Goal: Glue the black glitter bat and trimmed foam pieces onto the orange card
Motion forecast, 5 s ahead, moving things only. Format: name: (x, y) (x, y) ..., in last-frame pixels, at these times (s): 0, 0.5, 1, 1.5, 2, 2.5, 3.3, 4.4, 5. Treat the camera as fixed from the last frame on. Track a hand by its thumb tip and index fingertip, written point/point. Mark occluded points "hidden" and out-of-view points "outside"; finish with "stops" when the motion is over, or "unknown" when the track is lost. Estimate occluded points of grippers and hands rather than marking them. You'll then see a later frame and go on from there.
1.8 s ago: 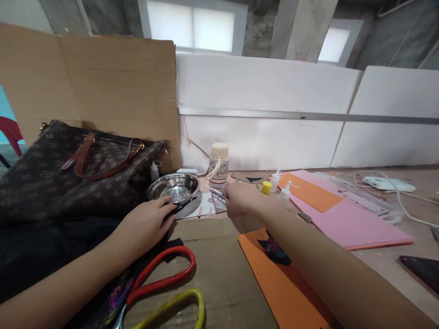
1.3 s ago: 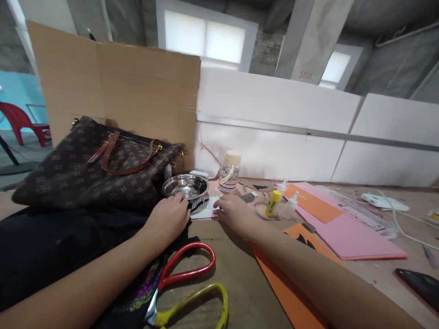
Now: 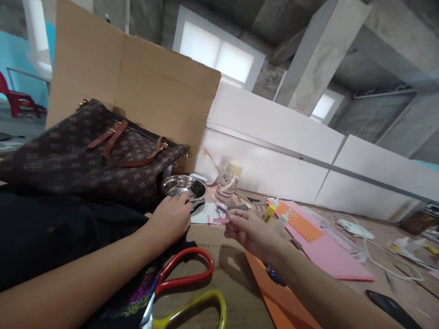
small pink foam strip: (221, 221) hidden hidden hidden hidden (217, 208) (245, 262) outside outside
right hand: (223, 213)/(226, 224) (250, 233)/(249, 240) (247, 226)/(242, 232) (213, 218)/(215, 211) (209, 223)/(210, 217) (216, 205)/(214, 208) (247, 259)/(255, 269) outside outside

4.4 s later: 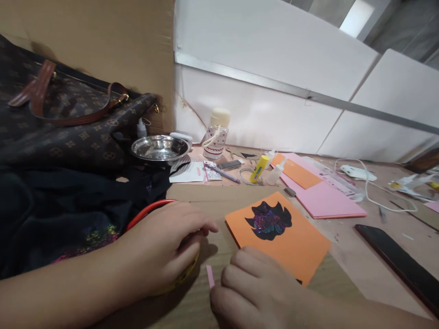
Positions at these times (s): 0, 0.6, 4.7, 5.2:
small black glitter fabric cutout: hidden hidden (210, 304) (221, 299)
left hand: (195, 232)/(215, 236) (205, 242)/(209, 250) unknown
right hand: (219, 280)/(220, 297) (224, 297)/(227, 295) (205, 279)/(218, 282) (213, 272)/(225, 284)

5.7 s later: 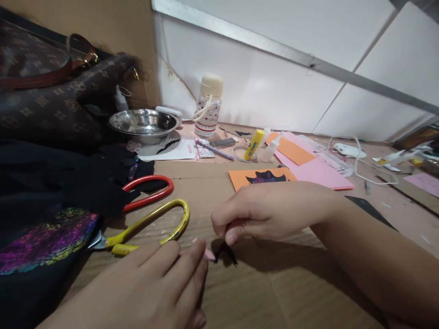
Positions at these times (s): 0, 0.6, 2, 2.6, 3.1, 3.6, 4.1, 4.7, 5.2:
small pink foam strip: (209, 254) hidden hidden hidden hidden hidden (219, 243) hidden hidden
small black glitter fabric cutout: (224, 251) (223, 255) (223, 253) (221, 249) (218, 260) (218, 247) (232, 254) (220, 246) (215, 216)
left hand: (209, 297)/(213, 258) (207, 256)/(204, 267) (176, 259)/(200, 267) (206, 251)/(205, 264) (197, 249)/(201, 272) (185, 274)/(216, 268) (193, 255)/(211, 258) (215, 245)/(213, 262) (227, 225)/(212, 232)
right hand: (223, 243)/(243, 252) (222, 262)/(231, 241) (219, 257)/(221, 249) (217, 251)/(220, 242) (218, 264)/(219, 249) (214, 247)/(219, 245) (231, 251)/(231, 245) (199, 227)/(205, 222) (236, 264)/(217, 252)

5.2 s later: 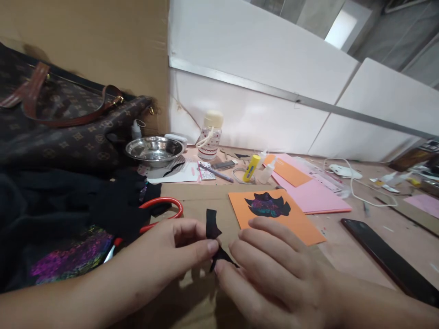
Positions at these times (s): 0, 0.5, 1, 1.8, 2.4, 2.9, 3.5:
small black glitter fabric cutout: (215, 239) (220, 254) (218, 265) (215, 244) (219, 240) (220, 233) (221, 231)
left hand: (226, 249)/(212, 256) (219, 252)/(209, 267) (210, 243)/(209, 261) (206, 240)/(224, 244) (214, 243)/(212, 257) (211, 237)/(206, 255) (212, 239)/(207, 252)
right hand: (233, 285)/(217, 275) (239, 292)/(220, 276) (232, 284)/(217, 287) (223, 246)/(223, 251) (224, 232)/(228, 240) (227, 225)/(231, 233) (226, 221)/(229, 227)

